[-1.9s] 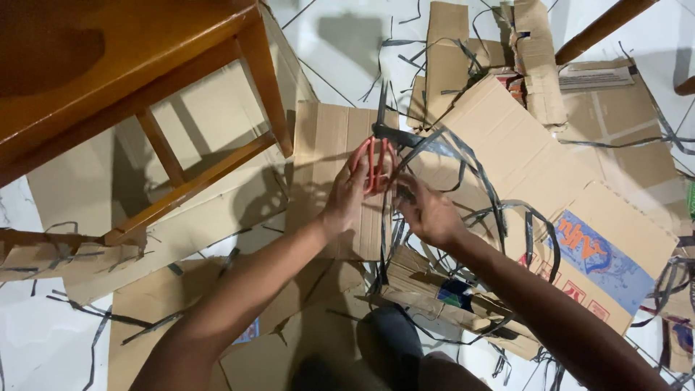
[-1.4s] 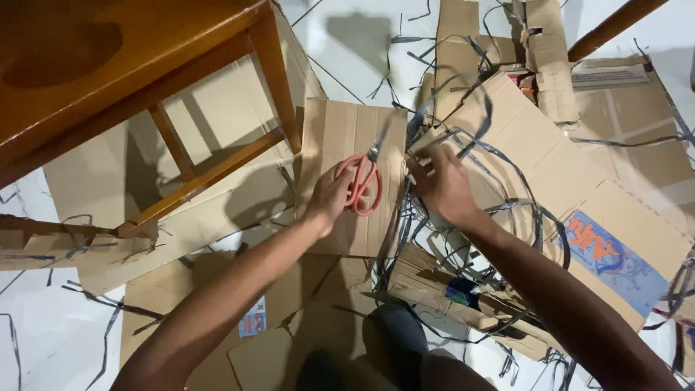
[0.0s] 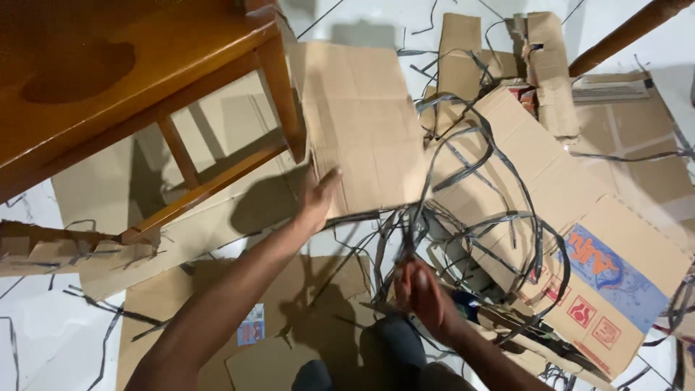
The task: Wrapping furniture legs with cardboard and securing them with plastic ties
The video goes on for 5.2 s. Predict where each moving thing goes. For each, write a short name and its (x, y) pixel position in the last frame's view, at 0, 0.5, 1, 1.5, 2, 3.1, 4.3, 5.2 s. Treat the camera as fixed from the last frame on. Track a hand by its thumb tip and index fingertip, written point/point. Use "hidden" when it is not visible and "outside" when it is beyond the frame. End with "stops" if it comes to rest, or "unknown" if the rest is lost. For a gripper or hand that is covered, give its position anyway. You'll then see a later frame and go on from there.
red-handled scissors: (413, 261) (406, 248) (392, 262) (393, 265) (393, 257) (395, 262) (410, 258) (383, 267)
plain creased cardboard piece: (364, 133) (386, 165) (365, 170) (365, 175) (368, 178) (367, 185) (359, 175) (354, 173)
left hand: (340, 168)/(316, 152) (349, 172)/(323, 155) (338, 196)/(323, 186) (337, 206)/(337, 197) (339, 207)/(339, 202) (340, 215)/(337, 206) (332, 208)/(326, 195) (326, 219)/(313, 202)
right hand: (426, 274)/(396, 273) (406, 255)/(388, 261) (395, 263)/(376, 277) (397, 277)/(384, 282) (400, 279)/(383, 279) (387, 256)/(385, 282) (416, 249)/(399, 280) (383, 263)/(379, 291)

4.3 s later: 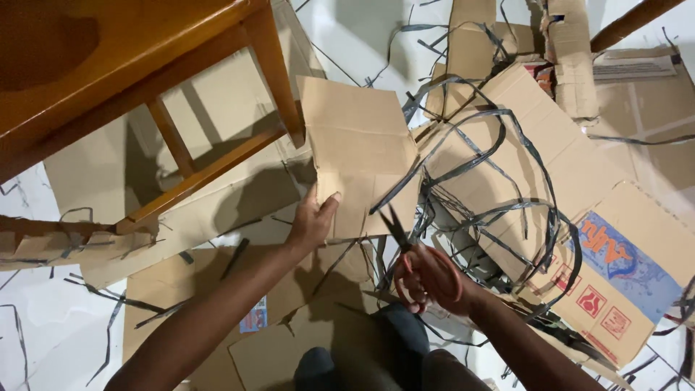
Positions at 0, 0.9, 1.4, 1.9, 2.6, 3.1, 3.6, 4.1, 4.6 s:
red-handled scissors: (413, 250) (384, 261) (385, 258) (387, 256) (407, 256) (401, 249) (388, 231) (382, 239) (391, 231)
plain creased cardboard piece: (361, 163) (355, 161) (364, 177) (364, 180) (359, 162) (356, 166) (364, 181) (363, 184) (373, 194)
left hand: (332, 198)/(326, 184) (326, 210)/(312, 190) (333, 212)/(321, 193) (332, 219)/(328, 204) (330, 200)/(329, 183) (326, 204)/(311, 189) (338, 213)/(316, 198) (335, 222)/(324, 207) (353, 228)/(333, 214)
right hand: (419, 241)/(401, 273) (385, 257)/(380, 285) (381, 251)/(373, 283) (387, 248)/(379, 276) (418, 244)/(396, 278) (402, 232)/(400, 271) (386, 224)/(378, 252) (373, 233)/(372, 255) (383, 225)/(378, 253)

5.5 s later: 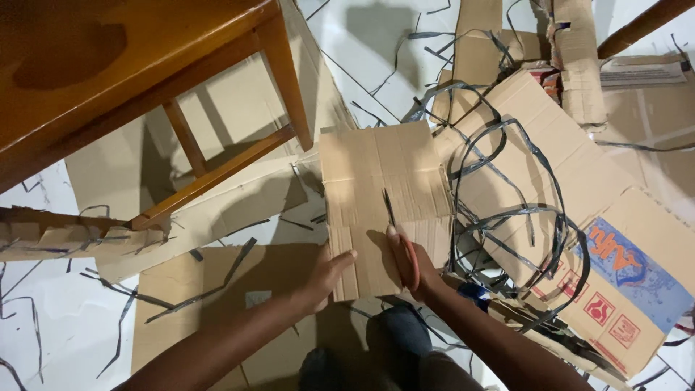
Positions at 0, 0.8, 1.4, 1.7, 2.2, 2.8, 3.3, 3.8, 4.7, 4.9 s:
red-handled scissors: (399, 237) (396, 250) (396, 251) (403, 238) (401, 244) (408, 233) (401, 230) (405, 227) stops
plain creased cardboard piece: (384, 206) (370, 210) (370, 213) (375, 210) (373, 210) (364, 173) (372, 183) (377, 198) (379, 212) (379, 217)
left hand: (366, 248)/(351, 232) (343, 212)/(348, 211) (341, 215)/(343, 207) (351, 216)/(354, 207) (339, 198)/(340, 194) (335, 179)/(335, 178) (336, 191)/(335, 181) (344, 195)/(345, 185) (346, 205)/(350, 201) (345, 207)/(349, 202)
right hand: (393, 234)/(391, 253) (382, 254)/(390, 254) (385, 248)/(380, 265) (392, 236)/(385, 262) (388, 250)/(384, 268) (402, 244)/(407, 266) (394, 240)/(389, 238) (396, 231)/(388, 247) (373, 210)/(370, 223) (375, 211)/(370, 225)

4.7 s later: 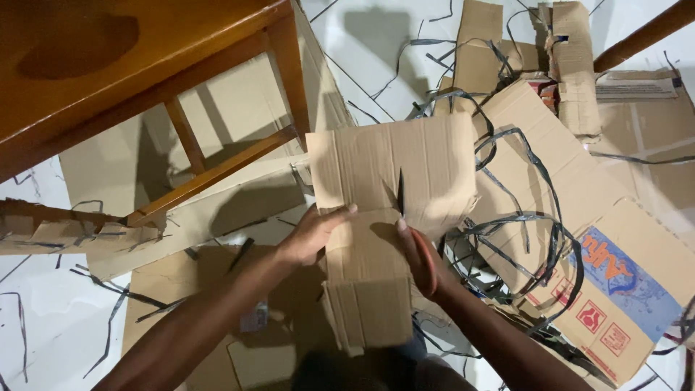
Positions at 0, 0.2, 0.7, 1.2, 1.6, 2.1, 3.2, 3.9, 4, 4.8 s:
red-handled scissors: (408, 228) (406, 226) (406, 230) (411, 231) (414, 228) (407, 238) (418, 241) (412, 231) (408, 233) (408, 240)
plain creased cardboard piece: (380, 215) (379, 220) (381, 229) (379, 237) (388, 241) (379, 247) (367, 208) (375, 212) (371, 211) (374, 220)
left hand: (347, 207)/(351, 203) (346, 209)/(350, 204) (352, 217)/(355, 213) (340, 217)/(352, 216) (360, 229)/(360, 230) (366, 235)/(363, 226) (331, 188)/(334, 178) (340, 199)/(345, 189) (341, 198)/(344, 187) (339, 212)/(341, 204)
right hand: (376, 212)/(372, 225) (379, 213)/(372, 227) (393, 228)/(383, 246) (397, 236)/(381, 245) (404, 230)/(390, 229) (398, 238)/(386, 238) (412, 237)/(415, 275) (408, 226)/(400, 255) (404, 232)/(393, 240) (397, 249)/(396, 264)

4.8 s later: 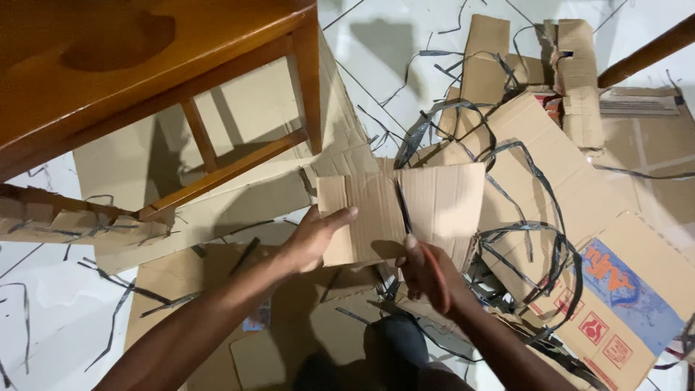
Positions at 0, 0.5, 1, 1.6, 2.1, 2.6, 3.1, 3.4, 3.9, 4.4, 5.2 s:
red-handled scissors: (416, 241) (419, 241) (420, 237) (445, 223) (468, 224) (506, 187) (517, 163) (482, 190) (483, 199) stops
plain creased cardboard piece: (380, 223) (370, 230) (371, 248) (327, 205) (304, 188) (290, 180) (277, 187) (266, 182) (305, 121) (315, 73) (311, 92)
plain cardboard offcut: hidden hidden hidden (409, 243) (409, 243) (464, 230) (475, 243) (468, 244) (439, 246) stops
left hand: (345, 213)/(347, 206) (349, 216)/(354, 210) (359, 217)/(363, 217) (314, 160)/(312, 169) (283, 157)/(282, 160) (265, 153)/(268, 163) (252, 160)/(257, 157) (244, 157)/(247, 152) (285, 130)/(284, 130) (311, 107)/(303, 90) (294, 76)/(272, 61)
right hand: (404, 251)/(402, 266) (407, 239)/(401, 257) (408, 226)/(402, 262) (438, 225)/(448, 227) (445, 235)/(456, 234) (503, 198)/(496, 194) (512, 181)/(523, 171) (476, 207)/(490, 201) (364, 175)/(388, 136) (304, 127)/(339, 58) (266, 92)/(276, 78)

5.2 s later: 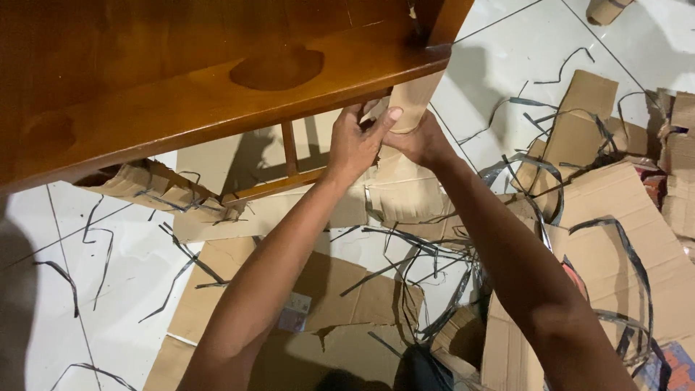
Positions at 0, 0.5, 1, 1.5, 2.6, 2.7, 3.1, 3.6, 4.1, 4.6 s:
plain creased cardboard piece: (407, 125) (406, 116) (412, 113) (408, 127) (350, 166) (333, 176) (322, 168) (324, 172) (320, 167) (320, 165)
brown wooden chair: (261, 85) (261, 85) (261, 85) (268, 99) (244, 92) (229, 99) (216, 98) (210, 101) stops
short black plastic tie: hidden hidden hidden hidden hidden hidden hidden hidden (452, 205) (493, 155)
left hand: (398, 110)/(378, 90) (423, 126)/(394, 94) (431, 133)/(408, 113) (407, 148)/(388, 109) (235, 177)/(226, 149) (229, 179)/(218, 147) (344, 178)/(316, 151) (349, 179)/(338, 170) (345, 178)/(335, 165) (342, 177)/(339, 163)
right hand: (366, 117)/(376, 106) (385, 136)/(388, 130) (385, 145)/(390, 132) (381, 143)/(389, 125) (325, 174)/(344, 154) (305, 184)/(327, 162) (307, 191)/(332, 169) (388, 211)/(390, 197) (462, 202)/(455, 199) (499, 189)/(498, 169)

